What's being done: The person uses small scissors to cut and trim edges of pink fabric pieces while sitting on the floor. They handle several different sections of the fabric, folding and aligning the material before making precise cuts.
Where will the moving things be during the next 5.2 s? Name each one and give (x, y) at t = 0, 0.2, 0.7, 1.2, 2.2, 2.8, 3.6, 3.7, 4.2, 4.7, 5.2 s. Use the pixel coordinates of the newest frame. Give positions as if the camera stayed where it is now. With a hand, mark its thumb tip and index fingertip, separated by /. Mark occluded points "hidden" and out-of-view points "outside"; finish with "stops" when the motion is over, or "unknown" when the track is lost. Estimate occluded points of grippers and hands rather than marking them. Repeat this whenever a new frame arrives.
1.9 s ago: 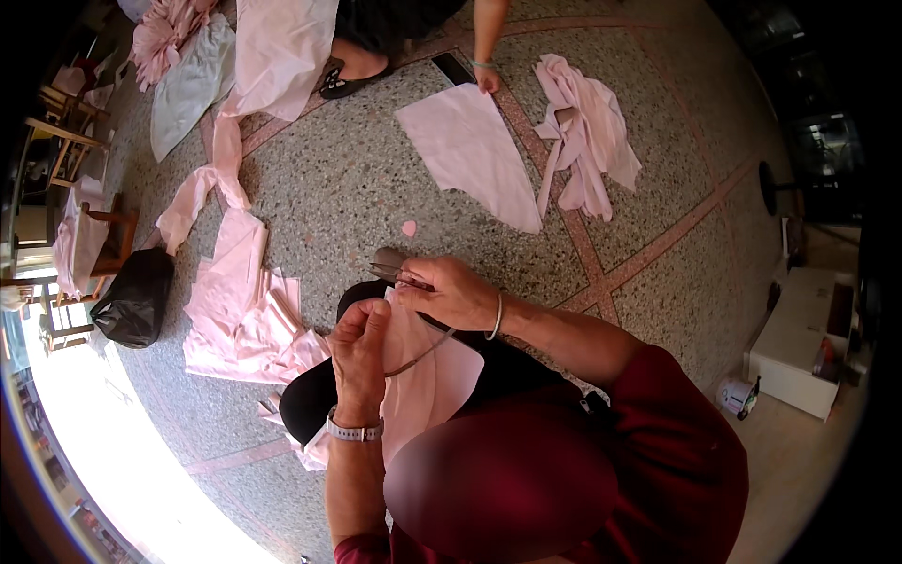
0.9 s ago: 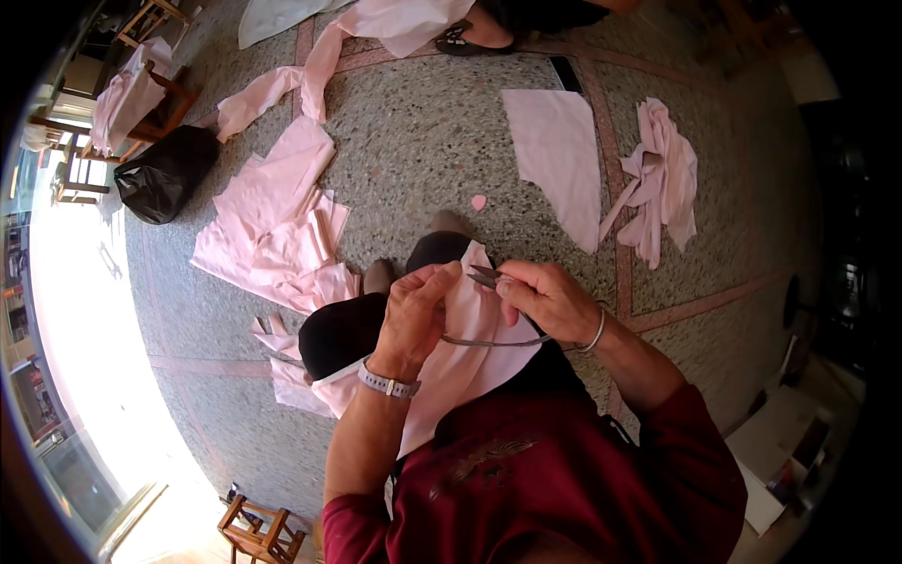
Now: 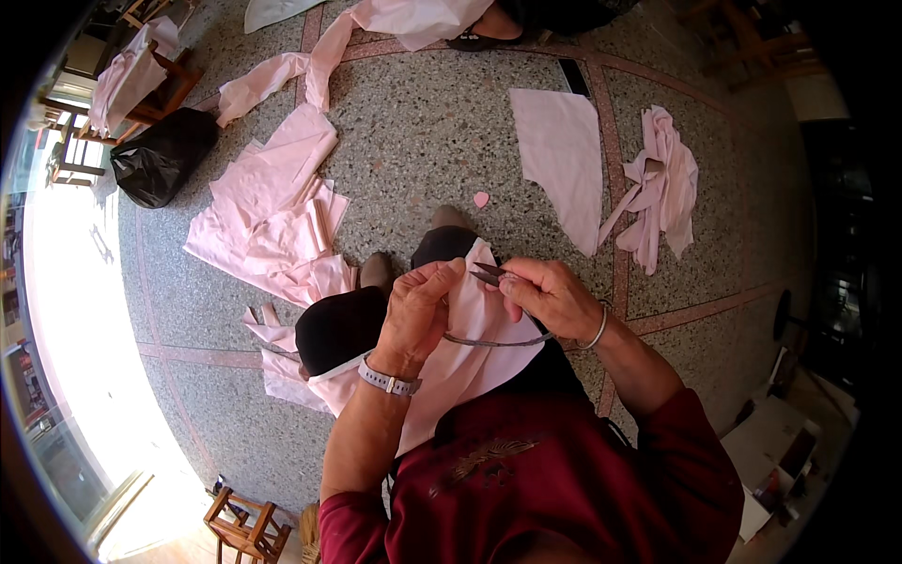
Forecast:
small metal thread scissors: (493, 276) (491, 274) (507, 327) (475, 261) (492, 232) (487, 241) (456, 311) (451, 317) (455, 315) (452, 314) (459, 309)
pink fabric piece: (465, 360) (464, 361) (455, 362) (451, 366) (452, 367) (456, 364) (438, 374) (438, 380) (437, 385) (437, 383) (436, 372)
thin grey trim strip: (493, 344) (493, 347) (473, 340) (469, 341) (473, 334) (490, 326) (436, 340) (433, 346) (434, 362) (434, 361) (434, 354)
left hand: (452, 264)/(465, 273) (455, 265)/(468, 274) (457, 260)/(468, 269) (451, 261)/(466, 273) (478, 286)/(481, 296) (477, 280)/(473, 278) (428, 312)/(423, 309) (429, 312)/(430, 312) (422, 312)/(433, 317) (422, 313)/(433, 317) (414, 309)/(423, 318)
right hand: (506, 283)/(499, 294) (504, 282)/(502, 296) (518, 330)/(522, 348) (470, 291)/(472, 264) (478, 255)/(487, 262) (491, 255)/(483, 251) (463, 322)/(460, 312) (456, 333)/(462, 332) (465, 325)/(467, 330) (460, 322)/(459, 327) (466, 324)/(473, 328)

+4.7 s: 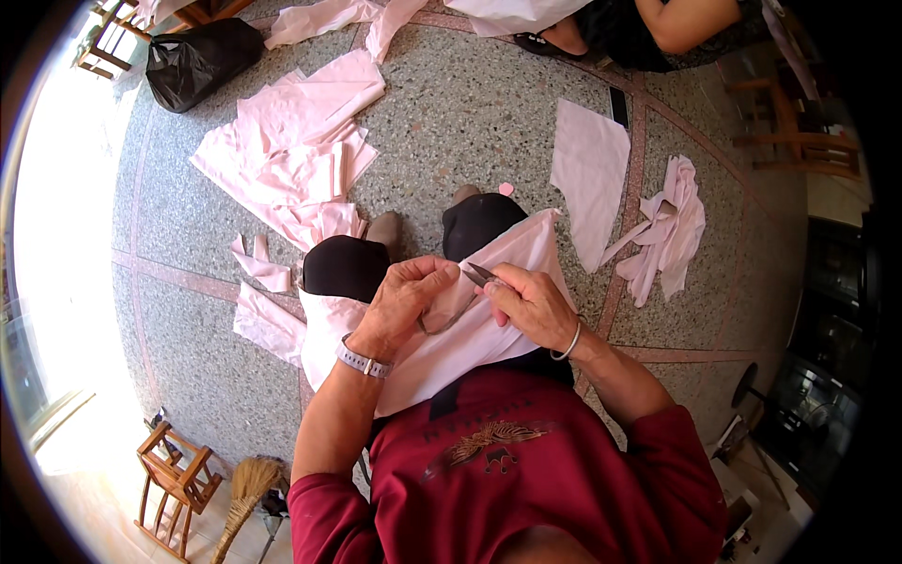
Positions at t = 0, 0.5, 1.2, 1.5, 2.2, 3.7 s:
small metal thread scissors: (482, 278) (494, 273) (495, 256) (494, 259) stops
pink fabric piece: (448, 345) (449, 334) (459, 331) stops
thin grey trim strip: (451, 321) (452, 314) (469, 294) (468, 295) (486, 285) (480, 330)
left hand: (452, 269)/(460, 277) (445, 263)/(449, 277) (461, 238)/(469, 251) (460, 239)/(468, 254) (465, 246)/(476, 254) (467, 251)/(476, 262)
right hand: (491, 287)/(484, 294) (500, 289)/(501, 296) (501, 267)/(510, 285) (503, 269)/(513, 287) (501, 266)/(500, 285) (491, 269)/(493, 256)

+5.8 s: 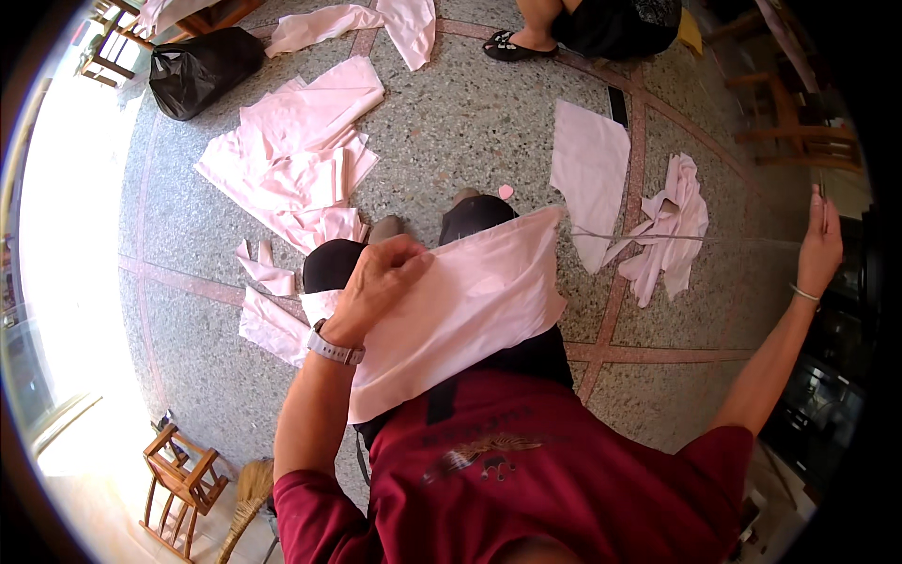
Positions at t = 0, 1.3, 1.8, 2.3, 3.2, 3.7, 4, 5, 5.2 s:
small metal thread scissors: (822, 204) (456, 295) (453, 294) (480, 261) (472, 276) (472, 276) (471, 275) (457, 261) (464, 266)
pink fabric piece: (451, 313) (432, 344) (433, 343) (441, 327) (444, 336) stops
left hand: (427, 258)/(424, 266) (420, 289)/(428, 296) (424, 283)/(436, 291) (422, 276)/(431, 285) (440, 273)/(455, 280) (439, 273)/(452, 280) (442, 275)/(457, 281) stops
right hand: (811, 199)/(812, 188) (462, 303)/(452, 311) (456, 306)/(458, 318) (483, 272)/(488, 283) (478, 284)/(473, 290) (477, 285)/(474, 290) (476, 284)/(477, 295) (453, 288)/(464, 266) (455, 278)/(463, 264)

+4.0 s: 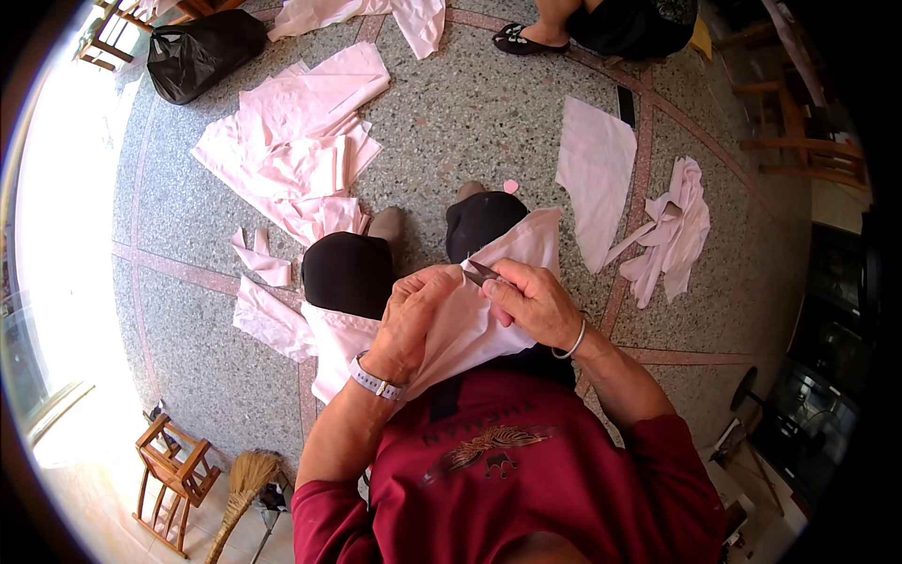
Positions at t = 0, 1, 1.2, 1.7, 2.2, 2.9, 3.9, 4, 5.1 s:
small metal thread scissors: (483, 275) (471, 260) (478, 266) (511, 245) (538, 235) (503, 291) (582, 222) (589, 213) (468, 292)
pink fabric piece: (455, 336) (458, 338) (459, 336) (468, 338) (475, 341) (471, 341) (468, 315) (467, 313) (440, 344)
left hand: (454, 274)/(469, 281) (454, 274)/(472, 285) (451, 277)/(472, 286) (468, 276)/(476, 288) (487, 273)/(496, 288) (484, 274)/(492, 289) (442, 272)/(440, 273) (441, 268)/(439, 271) (433, 283)/(444, 291)
right hand: (489, 285)/(489, 296) (465, 289)/(479, 266) (468, 278)/(477, 264) (487, 267)/(495, 263) (514, 260)/(515, 263) (498, 301)/(501, 291) (579, 232)/(582, 228) (582, 223)/(585, 220) (479, 297)/(482, 303)

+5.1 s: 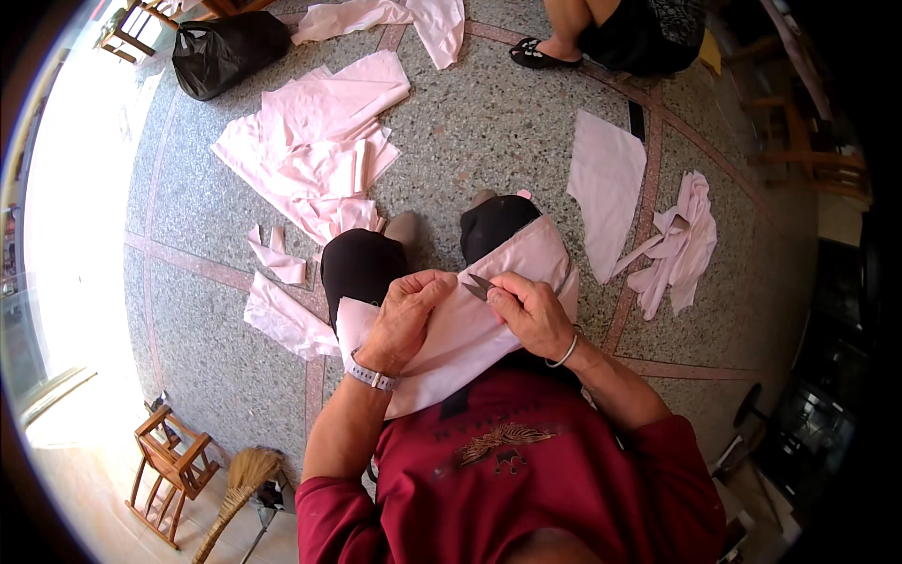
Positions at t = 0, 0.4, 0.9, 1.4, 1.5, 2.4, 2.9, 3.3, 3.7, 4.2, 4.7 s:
small metal thread scissors: (482, 289) (482, 288) (480, 286) (500, 307) (505, 306) (522, 228) (544, 222) (542, 220) (501, 248) (509, 271) (510, 273)
pink fabric piece: (454, 338) (454, 338) (459, 342) (466, 346) (469, 347) (474, 319) (470, 321) (476, 324) (477, 327) (478, 332) (479, 336)
left hand: (449, 279)/(459, 287) (448, 278)/(459, 287) (459, 279)/(470, 286) (476, 283)/(481, 290) (478, 282)/(483, 289) (449, 281)/(450, 288) (440, 284)/(433, 288) (486, 272)/(475, 254) (480, 255)/(486, 263) (475, 265)/(482, 268) (473, 264)/(483, 270)
right hand: (493, 294)/(495, 301) (494, 292)/(494, 300) (490, 292)/(494, 300) (509, 309)/(507, 324) (516, 310)/(514, 325) (517, 244)/(513, 217) (540, 240)/(536, 237) (540, 238)/(536, 222) (513, 255)/(511, 255) (516, 278)/(512, 282) (516, 283)/(508, 275)

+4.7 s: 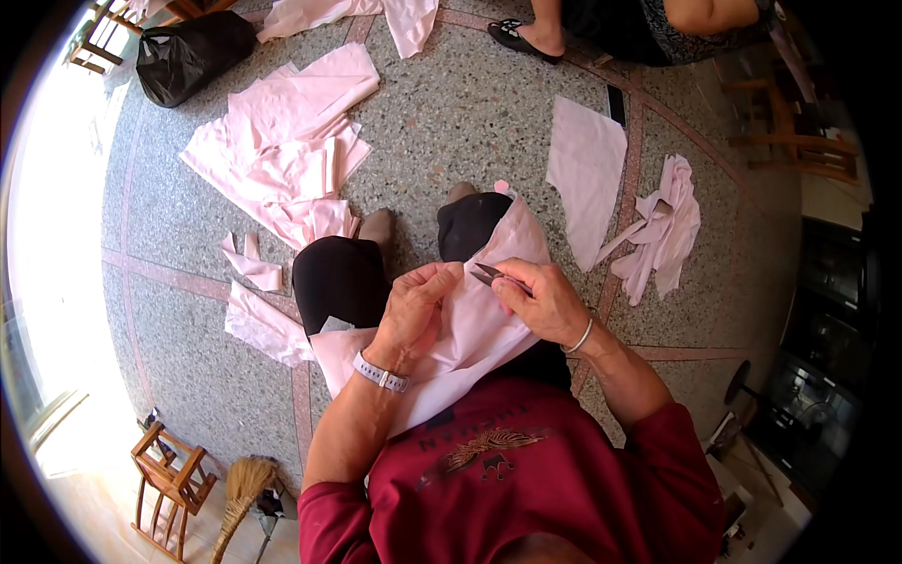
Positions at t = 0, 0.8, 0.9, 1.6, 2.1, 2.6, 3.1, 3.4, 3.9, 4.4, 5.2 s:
small metal thread scissors: (492, 276) (490, 276) (490, 276) (528, 300) (467, 269) (500, 224) (555, 179) (530, 205) (550, 204) (526, 225) (455, 287)
pink fabric piece: (462, 343) (464, 341) (464, 340) (471, 335) (461, 345) (463, 346) (469, 329) (462, 329) (463, 324) (459, 324) (444, 341)
left hand: (452, 268)/(463, 273) (454, 267)/(465, 273) (456, 269)/(467, 272) (457, 272)/(466, 275) (449, 272)/(461, 273) (460, 270)/(470, 279) (467, 276)/(465, 282) (452, 287)/(443, 288) (432, 282)/(427, 292) (423, 274)/(431, 288) (421, 281)/(435, 291)
right hand: (498, 286)/(490, 277) (496, 284)/(494, 284) (495, 283)/(495, 288) (522, 304)/(519, 313) (473, 277)/(474, 269) (479, 249)/(482, 255) (528, 198)/(524, 196) (528, 222)/(525, 209) (546, 212)/(544, 205) (512, 238)/(506, 219) (464, 299)/(456, 301)

